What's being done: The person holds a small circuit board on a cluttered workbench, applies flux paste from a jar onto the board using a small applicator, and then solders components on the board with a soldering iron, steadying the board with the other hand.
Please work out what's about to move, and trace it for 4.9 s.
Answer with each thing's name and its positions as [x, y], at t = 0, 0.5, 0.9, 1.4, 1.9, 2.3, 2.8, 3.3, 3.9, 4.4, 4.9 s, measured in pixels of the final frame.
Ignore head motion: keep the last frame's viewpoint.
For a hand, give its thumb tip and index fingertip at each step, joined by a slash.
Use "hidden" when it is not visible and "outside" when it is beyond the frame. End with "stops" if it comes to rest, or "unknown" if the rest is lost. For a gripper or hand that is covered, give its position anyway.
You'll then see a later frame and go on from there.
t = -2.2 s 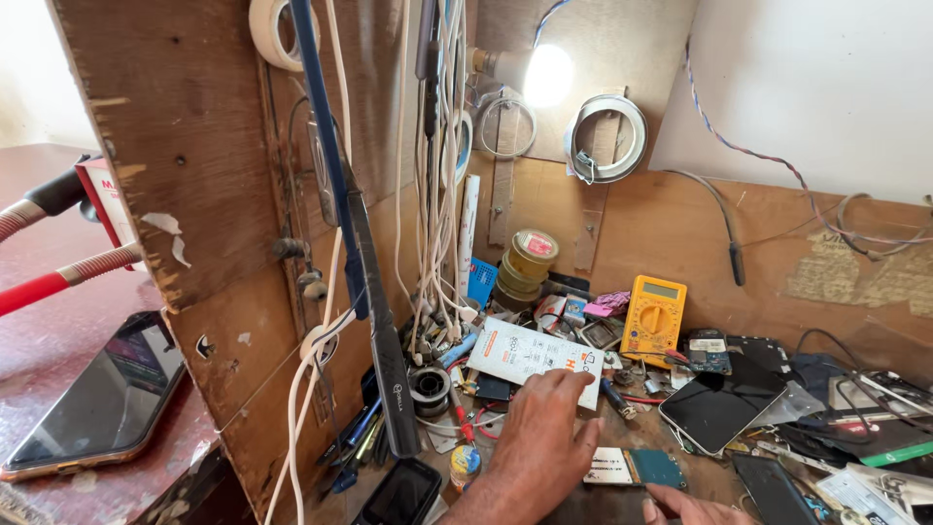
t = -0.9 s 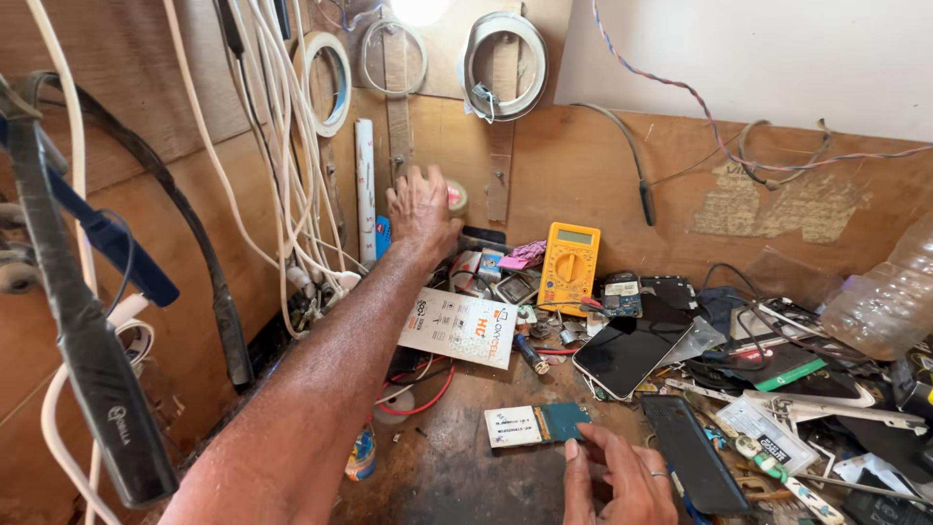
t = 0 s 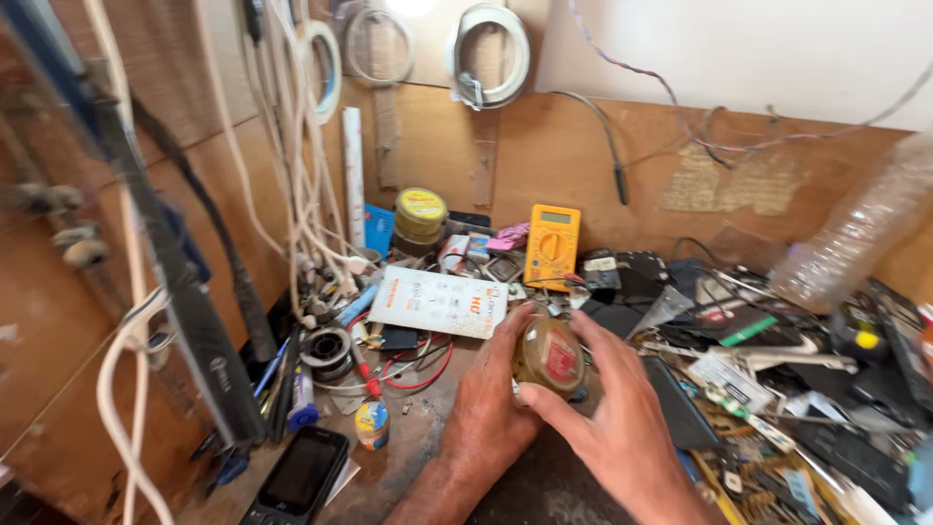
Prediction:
translucent yellow flux jar: [536, 357] [530, 367] [546, 362] [539, 352] [475, 324] [481, 321] [498, 324] [514, 333] stops
round jar lid with red label: [557, 356] [554, 361] [736, 356] [733, 363] stops
thin applicator tool with blue taped handle: hidden hidden hidden hidden hidden hidden [606, 296] [603, 357] [567, 351] [576, 357] [575, 347]
left hand: [545, 392]/[522, 306] [557, 395]/[533, 309] [570, 400]/[532, 316] [559, 391]/[526, 312] [506, 355]/[445, 302] [506, 351]/[453, 296] [527, 355]/[480, 295] [531, 365]/[495, 304] stops
right hand: [530, 391]/[581, 318] [548, 378]/[556, 338] [703, 375]/[739, 351] [703, 380]/[742, 362] [577, 333]/[584, 325] [530, 323]/[544, 324] [642, 314]/[633, 300] [613, 369]/[618, 370] [573, 356]/[578, 340] [583, 362]/[580, 353] [579, 356]/[586, 338]

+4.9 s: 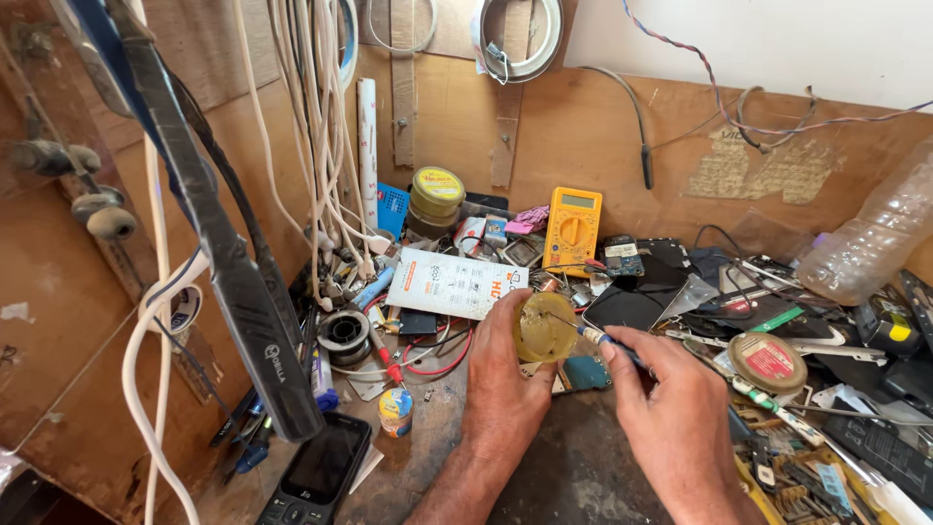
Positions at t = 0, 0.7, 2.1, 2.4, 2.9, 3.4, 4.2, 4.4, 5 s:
translucent yellow flux jar: [544, 327] [544, 329] [569, 337] [560, 330] [559, 325] [574, 333] [584, 343] stops
thin applicator tool with blue taped handle: [599, 338] [587, 342] [616, 375] [637, 364] [607, 356] [624, 359] [621, 352] [612, 358] [656, 364]
left hand: [552, 356]/[520, 293] [548, 358]/[531, 293] [538, 373]/[566, 299] [555, 364]/[548, 292] [571, 360]/[532, 288] [589, 372]/[555, 291] [584, 378]/[569, 298] [578, 380]/[570, 299] [572, 379]/[564, 296]
right hand: [609, 350]/[616, 330] [605, 353]/[603, 338] [628, 381]/[638, 373] [656, 365]/[665, 365] [619, 359]/[628, 355] [642, 365]/[646, 352] [641, 365]/[643, 344] [636, 373]/[628, 343] [671, 365]/[678, 344]

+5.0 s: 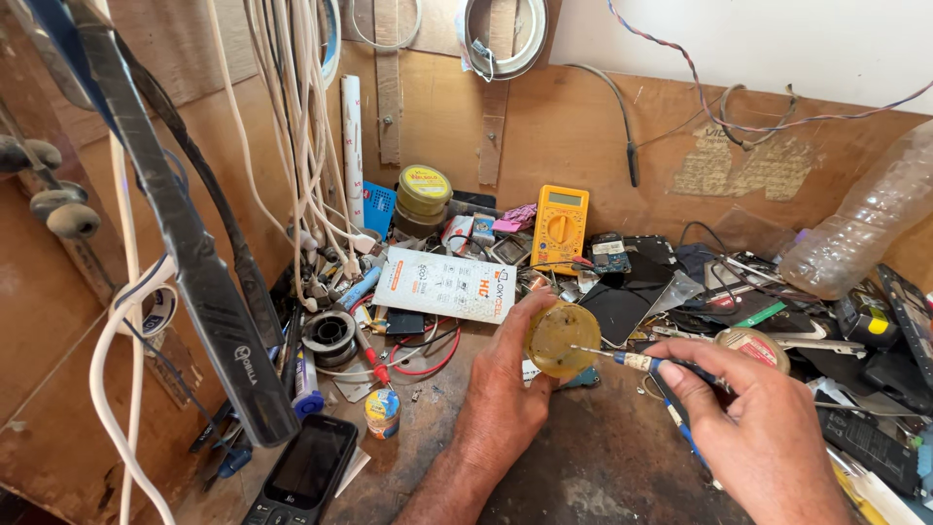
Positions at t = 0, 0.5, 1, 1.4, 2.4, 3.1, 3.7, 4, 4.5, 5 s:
thin applicator tool with blue taped handle: [640, 362] [618, 348] [609, 351] [620, 346] [614, 372] [586, 355] [619, 358] [601, 349] [614, 359] [639, 370]
left hand: [557, 378]/[548, 295] [581, 377]/[542, 301] [580, 377]/[542, 299] [581, 376]/[543, 299] [579, 376]/[541, 299] [578, 377]/[543, 301] [583, 379]/[547, 302] [584, 380]/[550, 303] [584, 381]/[548, 302] [579, 373]/[536, 302]
right hand: [655, 362]/[661, 342] [638, 357]/[637, 337] [629, 363]/[628, 343] [635, 358]/[640, 344] [632, 367]/[640, 375] [608, 361]/[607, 352] [649, 362]/[629, 358] [627, 355]/[611, 348] [642, 362]/[622, 357] [679, 372]/[648, 366]

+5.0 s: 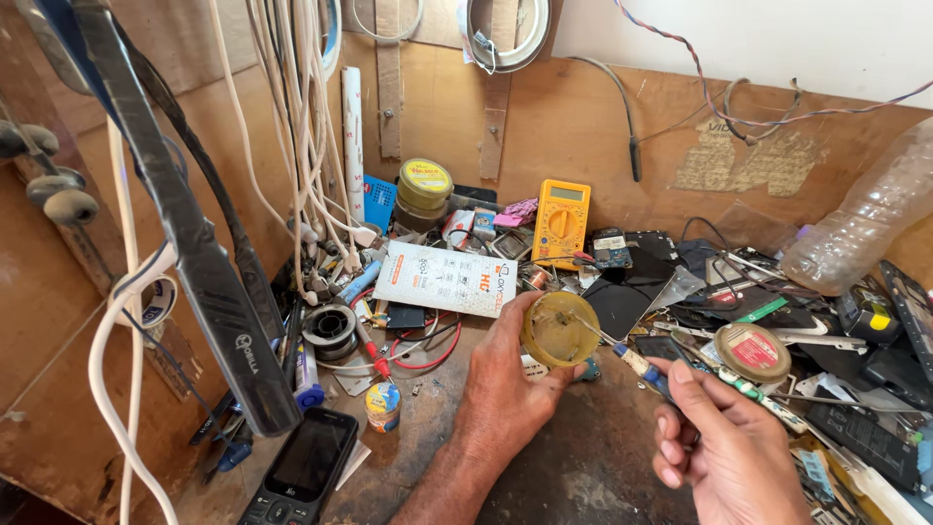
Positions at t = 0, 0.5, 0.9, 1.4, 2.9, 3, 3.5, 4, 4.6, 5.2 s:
translucent yellow flux jar: [561, 330] [507, 306] [485, 256] [479, 266] stops
thin applicator tool with blue taped handle: [639, 365] [632, 374] [637, 375] [633, 379] [586, 395] [591, 406] [591, 413] [593, 415] [605, 420] [596, 398]
small teal circuit board with white panel: [585, 372] [585, 372] [585, 372] [585, 372] [540, 358] [538, 358] [540, 359] stops
left hand: [579, 367]/[536, 296] [530, 335]/[469, 275] [501, 275]/[451, 218] [551, 393]/[535, 321] [534, 380]/[517, 320] stops
right hand: [679, 367]/[647, 360] [667, 387]/[641, 380] [669, 386]/[648, 378] [652, 398]/[641, 378] [596, 412]/[597, 387] [595, 423]/[601, 393] [596, 427]/[600, 400] [597, 432]/[603, 404] [611, 434]/[618, 411] [603, 415]/[607, 386]

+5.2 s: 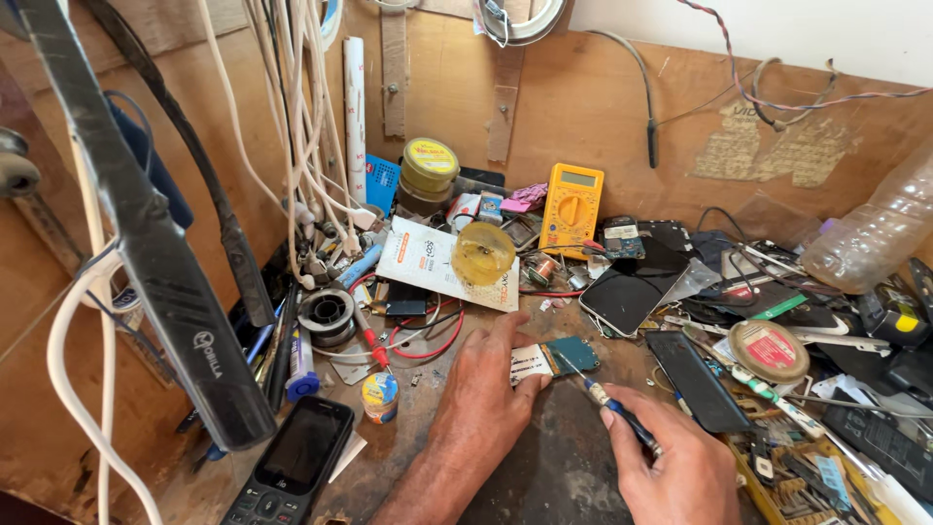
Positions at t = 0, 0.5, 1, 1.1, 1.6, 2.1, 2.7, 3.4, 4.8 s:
translucent yellow flux jar: [483, 254] [483, 254] [483, 254] [483, 254] [483, 254] [483, 254] [496, 248] [529, 305] [542, 314]
thin applicator tool with blue taped handle: [602, 397] [602, 408] [601, 404] [608, 406] [596, 390] [612, 385] [623, 378] [631, 372] [630, 361]
small teal circuit board with white panel: [551, 359] [551, 359] [552, 360] [553, 358] [553, 360] [553, 361] [580, 358] stops
left hand: [539, 377]/[523, 314] [538, 379]/[522, 316] [538, 379]/[522, 317] [539, 378]/[523, 316] [540, 379]/[524, 315] [542, 380]/[525, 319] [526, 279]/[465, 211] [543, 332]/[505, 263] [563, 342]/[523, 272]
right hand: [609, 415]/[614, 385] [604, 418]/[609, 393] [607, 421]/[614, 393] [614, 420]/[621, 396] [604, 403]/[610, 387] [620, 402]/[622, 381] [630, 397]/[637, 375] [634, 388]/[641, 352] [648, 367]/[630, 361]

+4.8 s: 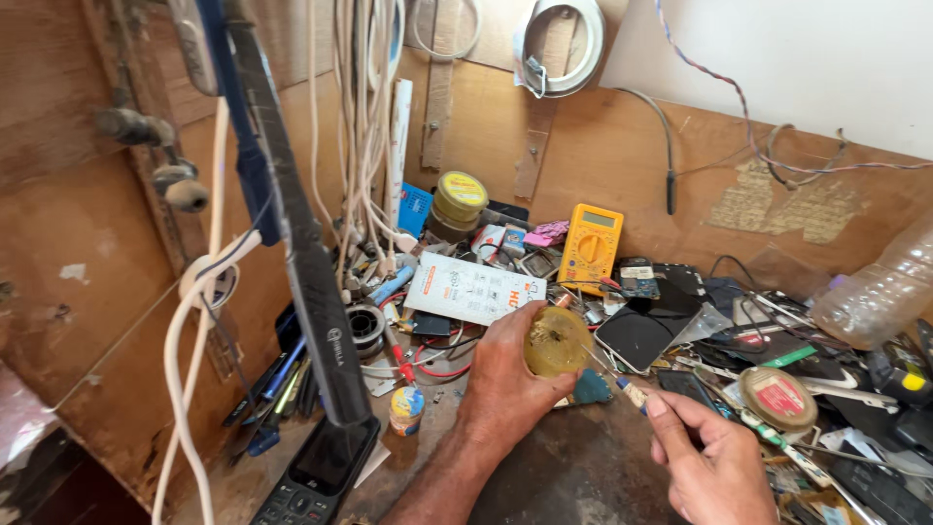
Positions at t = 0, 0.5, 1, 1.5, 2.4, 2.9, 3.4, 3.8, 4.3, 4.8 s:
translucent yellow flux jar: [557, 344] [561, 346] [553, 333] [546, 250] [510, 250] stops
thin applicator tool with blue taped handle: [637, 397] [649, 390] [661, 412] [674, 408] [693, 412] [790, 364] [798, 379] [796, 381] [821, 400] [821, 400]
left hand: [575, 373]/[541, 304] [584, 373]/[552, 310] [578, 356]/[530, 298] [559, 264]/[522, 225] [614, 345]/[607, 312] [592, 379]/[597, 352] [589, 379]/[592, 348] [580, 373]/[580, 341] [554, 378]/[576, 354] [564, 366]/[569, 345]
right hand: [654, 404]/[637, 397] [656, 405]/[653, 380] [664, 426]/[667, 403] [687, 426]/[684, 417] [686, 426]/[700, 404] [779, 387]/[796, 387] [799, 396]/[812, 388] [799, 398]/[826, 392] outside outside

